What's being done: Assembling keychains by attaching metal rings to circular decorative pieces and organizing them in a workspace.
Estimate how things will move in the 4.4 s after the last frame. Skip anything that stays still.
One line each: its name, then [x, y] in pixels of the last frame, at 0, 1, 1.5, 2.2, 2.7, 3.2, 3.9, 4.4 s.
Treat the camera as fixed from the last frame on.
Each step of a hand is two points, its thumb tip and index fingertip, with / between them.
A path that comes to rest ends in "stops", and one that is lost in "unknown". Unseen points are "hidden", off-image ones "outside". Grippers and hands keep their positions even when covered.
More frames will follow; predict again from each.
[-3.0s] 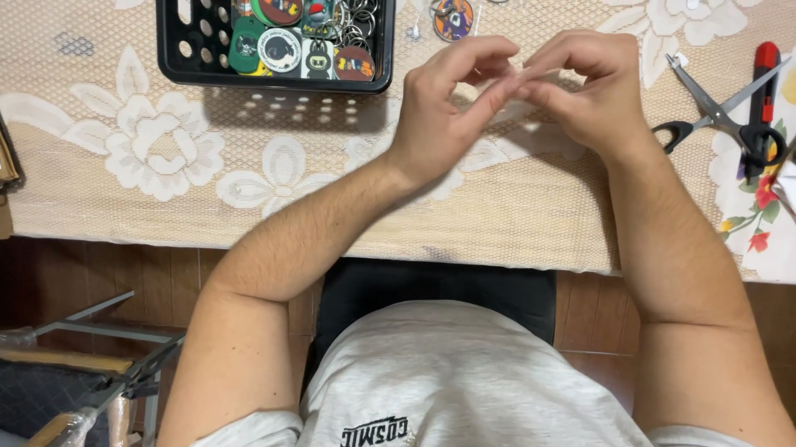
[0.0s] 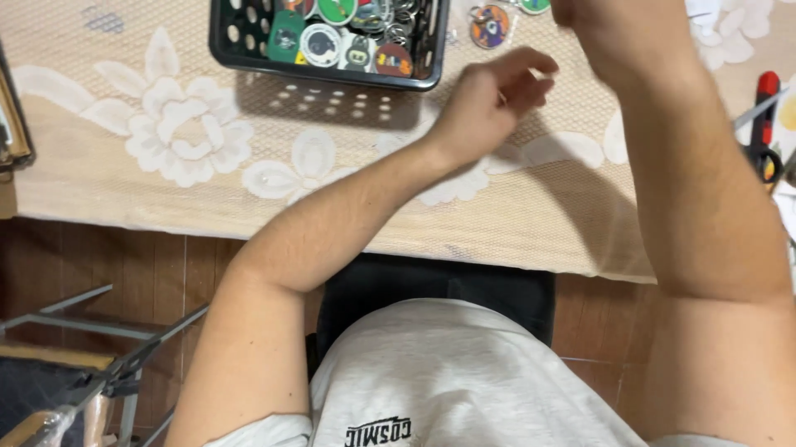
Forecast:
round maroon keychain charm: hidden [512, 61] [546, 158] [518, 67] [540, 84] [544, 84] [545, 77] [531, 84]
left hand: [546, 93]/[555, 87] [527, 68]/[533, 48] [549, 158]/[539, 157] [526, 72]/[538, 68] [568, 92]/[561, 82] [565, 95]/[567, 80] [559, 85]/[564, 76] [542, 98]/[544, 84]
right hand: outside/[573, 7] [574, 50]/[578, 27] [580, 41]/[588, 53] [568, 56]/[591, 63] [549, 78]/[557, 72] [561, 72]/[569, 63] [558, 74]/[558, 62] [550, 85]/[548, 76]

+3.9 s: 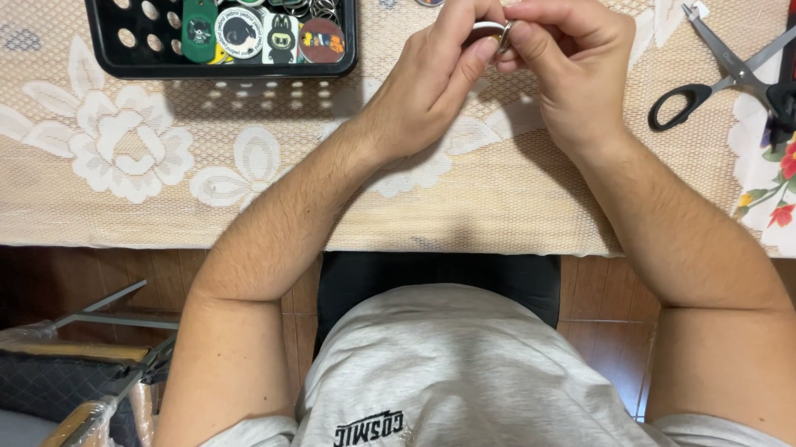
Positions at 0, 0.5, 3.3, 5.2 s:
round maroon keychain charm: [485, 31] [474, 41] [475, 42] [464, 10]
left hand: [495, 41]/[503, 28] [484, 58]/[485, 41] [500, 46]/[502, 38] [476, 23]/outside
right hand: [510, 23]/[509, 8] [500, 38]/[499, 27] unknown

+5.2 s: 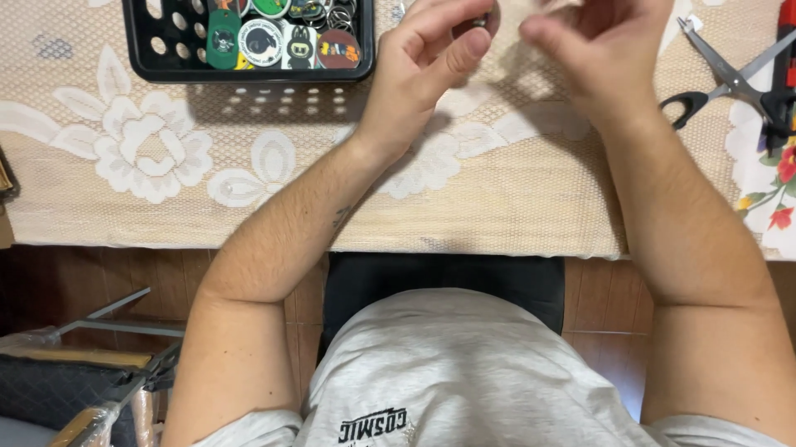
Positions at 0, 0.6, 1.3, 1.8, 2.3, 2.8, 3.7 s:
round maroon keychain charm: [473, 24] [478, 50] [498, 30] [512, 15] [540, 40] [527, 47] [484, 79]
metal key ring: hidden [489, 25] [473, 11] [523, 31] [578, 55] [559, 63] [479, 78]
small clear plastic bag: hidden [469, 100] [465, 93] [487, 48] [502, 50] [506, 42] [494, 61]
left hand: [484, 35]/[495, 5] [475, 32]/[495, 33] [482, 41]/[497, 17] [474, 28]/[487, 18] [491, 52]/[486, 33] [496, 62]/[492, 45] [470, 28]/[502, 24]
right hand: [525, 7]/outside [483, 56]/[496, 14] [473, 66]/[483, 32] outside/[501, 9] [560, 26]/[580, 9] [538, 50]/[551, 44] [510, 55]/[522, 11]

